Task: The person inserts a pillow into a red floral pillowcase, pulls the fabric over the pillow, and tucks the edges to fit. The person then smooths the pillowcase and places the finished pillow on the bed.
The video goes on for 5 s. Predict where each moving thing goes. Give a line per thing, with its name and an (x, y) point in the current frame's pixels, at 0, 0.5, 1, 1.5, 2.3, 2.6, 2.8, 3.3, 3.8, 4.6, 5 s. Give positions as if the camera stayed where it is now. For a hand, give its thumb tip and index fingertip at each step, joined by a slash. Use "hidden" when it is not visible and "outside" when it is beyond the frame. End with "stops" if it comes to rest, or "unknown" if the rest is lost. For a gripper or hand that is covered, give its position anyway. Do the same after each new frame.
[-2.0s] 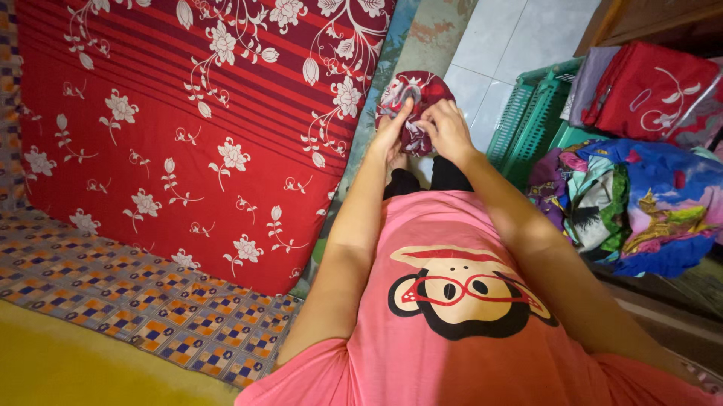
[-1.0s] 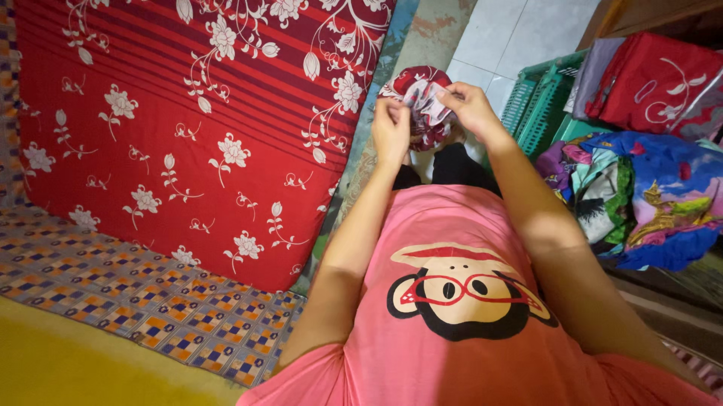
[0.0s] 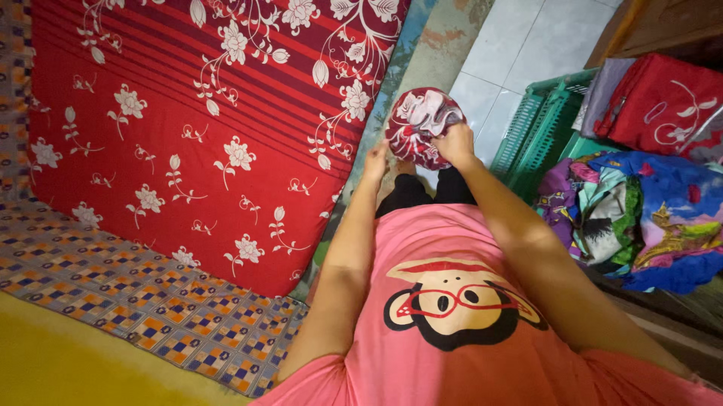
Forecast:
bolster pillow in red floral pillowcase: (424, 126) (427, 144) (402, 73) (403, 54) (445, 85) (422, 98) (409, 126) (421, 140) (430, 138) (433, 126) (442, 125)
left hand: (389, 135)/(388, 144) (390, 127)/(398, 128) (408, 114)/(387, 87) (385, 148)/(351, 109) (420, 137)/(414, 126) (404, 153)/(393, 143) (374, 146)/(365, 130) (388, 133)/(370, 130) (364, 129)/(362, 129) (408, 147)/(400, 136) (407, 146)/(408, 140)
right hand: (432, 138)/(437, 126) (460, 179)/(457, 160) (442, 43)/(459, 21) (419, 63)/(420, 38) (497, 97)/(497, 93) (472, 123)/(463, 109) (459, 138)/(451, 132) (468, 133)/(465, 131) (505, 130)/(509, 120) (496, 117)/(506, 111) (503, 110)/(505, 114)

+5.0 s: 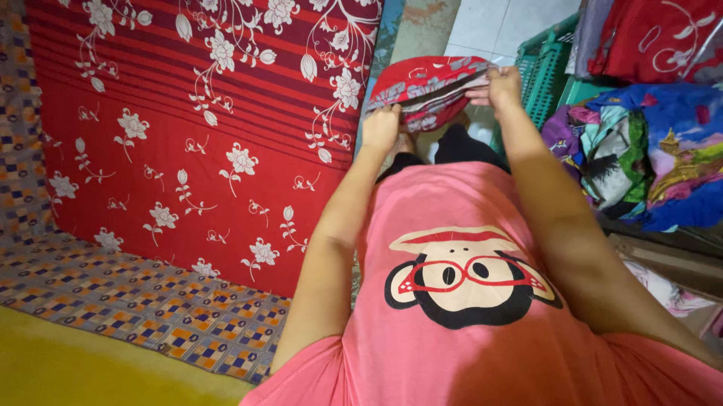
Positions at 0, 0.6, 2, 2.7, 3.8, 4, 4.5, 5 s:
bolster pillow in red floral pillowcase: (429, 91) (414, 83) (418, 95) (421, 88) (411, 83) stops
left hand: (396, 118)/(397, 111) (411, 117)/(414, 110) (353, 107)/(350, 101) (410, 105)/(409, 96) (428, 96)/(426, 86) (431, 91)/(431, 84) (423, 91)/(421, 84) (417, 91)/(418, 83)
right hand: (489, 66)/(493, 70) (469, 69)/(486, 66) (491, 87)/(498, 80) (490, 82)/(477, 78) (470, 78)/(464, 74) (458, 82)/(447, 69) (442, 92)/(443, 79) (434, 93)/(434, 79)

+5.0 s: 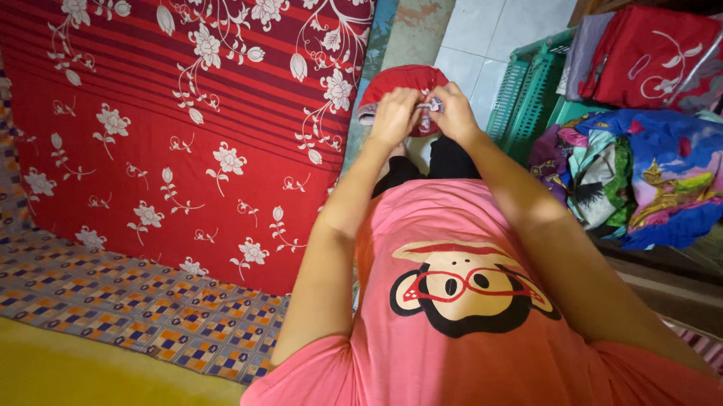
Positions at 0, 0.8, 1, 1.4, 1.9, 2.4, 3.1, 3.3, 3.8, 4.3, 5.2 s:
bolster pillow in red floral pillowcase: (404, 98) (409, 97) (406, 97) (408, 100) (410, 99) (408, 106) (420, 101) (428, 98) (419, 101) (404, 104) (409, 90)
small rubber band: (638, 64) (638, 64) (638, 64) (638, 64) (638, 64) (638, 64) (651, 61) (647, 61) (502, 87) hidden hidden
left hand: (412, 110)/(414, 101) (389, 117)/(396, 102) (403, 113)/(402, 101) (400, 109)/(402, 101) (412, 111)/(412, 103) (427, 134)/(418, 85) (428, 112)/(405, 86) (433, 112)/(413, 87) (430, 112)/(407, 93) (419, 120)/(404, 102) (414, 108)/(411, 92)
right hand: (430, 111)/(430, 97) (426, 113)/(422, 99) (416, 120)/(409, 96) (415, 113)/(418, 98) (419, 117)/(418, 101) (411, 126)/(410, 103) (599, 71)/(605, 66) (622, 71)/(629, 72) (498, 86)/(497, 79) (433, 108)/(426, 110) (412, 119)/(417, 81)

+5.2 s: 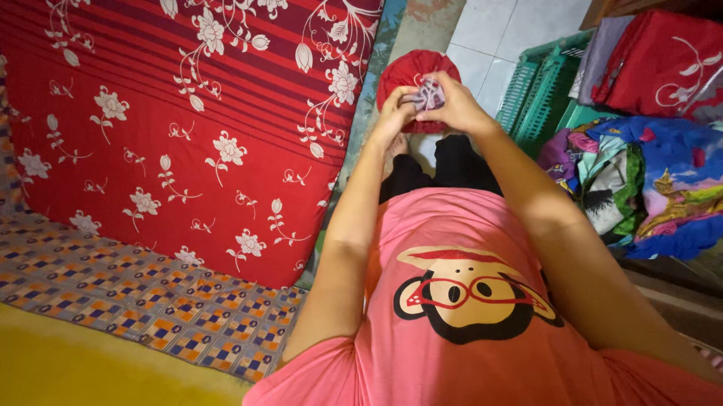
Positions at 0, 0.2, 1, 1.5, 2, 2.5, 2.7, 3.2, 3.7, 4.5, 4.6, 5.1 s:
bolster pillow in red floral pillowcase: (418, 88) (421, 87) (419, 89) (430, 89) (432, 86) (430, 90) (432, 95) (431, 89) (430, 89) (427, 86) (427, 89) (424, 93)
left hand: (421, 107)/(419, 90) (424, 98)/(422, 92) (431, 97)/(426, 75) (428, 88)/(423, 79) (428, 98)/(417, 81) (429, 89)/(424, 86) (431, 90)/(424, 89) (421, 92)/(413, 87) (419, 107)/(415, 100) (428, 103)/(418, 92) (427, 107)/(417, 98) (416, 111)/(410, 104)
right hand: (420, 118)/(427, 79) (418, 113)/(425, 77) (438, 110)/(442, 90) (468, 88)/(466, 91) (443, 92)/(444, 68) (435, 101)/(428, 74) (432, 97)/(433, 91) (434, 101)/(429, 87) (438, 101)/(446, 83) (444, 104)/(448, 86) (441, 104)/(448, 91) (422, 119)/(433, 109)

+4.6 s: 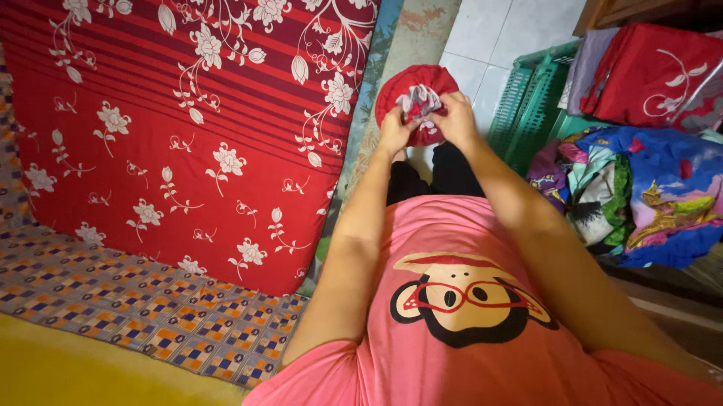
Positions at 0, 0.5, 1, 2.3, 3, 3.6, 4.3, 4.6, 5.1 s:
bolster pillow in red floral pillowcase: (417, 103) (415, 107) (412, 101) (348, 92) (261, 90) (286, 93) (273, 88) (274, 87) (268, 89)
left hand: (418, 120)/(408, 111) (408, 124)/(402, 117) (406, 116)/(405, 106) (329, 108)/(308, 96) (207, 176)/(211, 163) (265, 147)/(242, 159) (253, 139)/(232, 153) (281, 137)/(248, 128) (243, 118)/(215, 117)
right hand: (431, 117)/(438, 105) (413, 132)/(424, 122) (421, 117)/(425, 102) (430, 72)/(434, 86) (328, 48)/(319, 30) (326, 23)/(332, 14) (312, 13)/outside (306, 52)/(279, 46) (265, 39)/(263, 25)

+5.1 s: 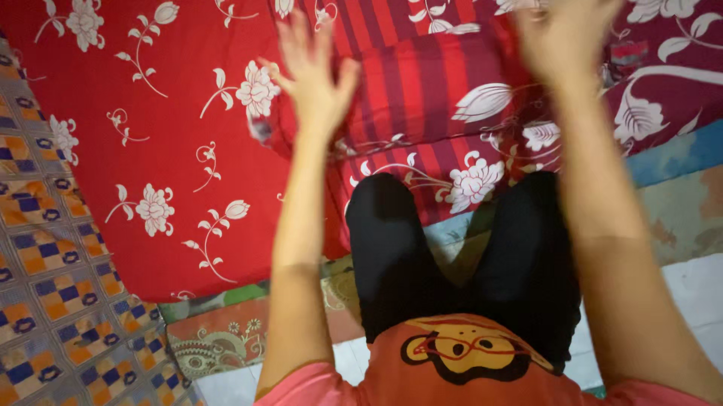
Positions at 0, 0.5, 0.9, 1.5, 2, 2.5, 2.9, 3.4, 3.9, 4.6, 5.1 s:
bolster pillow in red floral pillowcase: (435, 90) (427, 83) (426, 100) (421, 85) (422, 87) (427, 97) (427, 70) (432, 98) (428, 100) (415, 75) (375, 35)
left hand: (354, 79)/(323, 29) (398, 81)/(373, 52) (411, 122)/(395, 84) (350, 84)/(315, 61) (337, 89)/(307, 70) (315, 108)/(274, 94) (285, 109)/(258, 98) (401, 127)/(389, 84) (407, 118)/(400, 84) (268, 101)/(249, 109) (322, 121)/(298, 117)
right hand: (522, 31)/(540, 12) (456, 48)/(475, 22) (413, 118)/(422, 83) (447, 64)/(465, 30) (469, 51)/(489, 24) (518, 63)/(558, 25) (590, 50)/(618, 29) (431, 98)/(445, 61) (415, 102)/(420, 77) (570, 13)/outside (479, 53)/(499, 29)

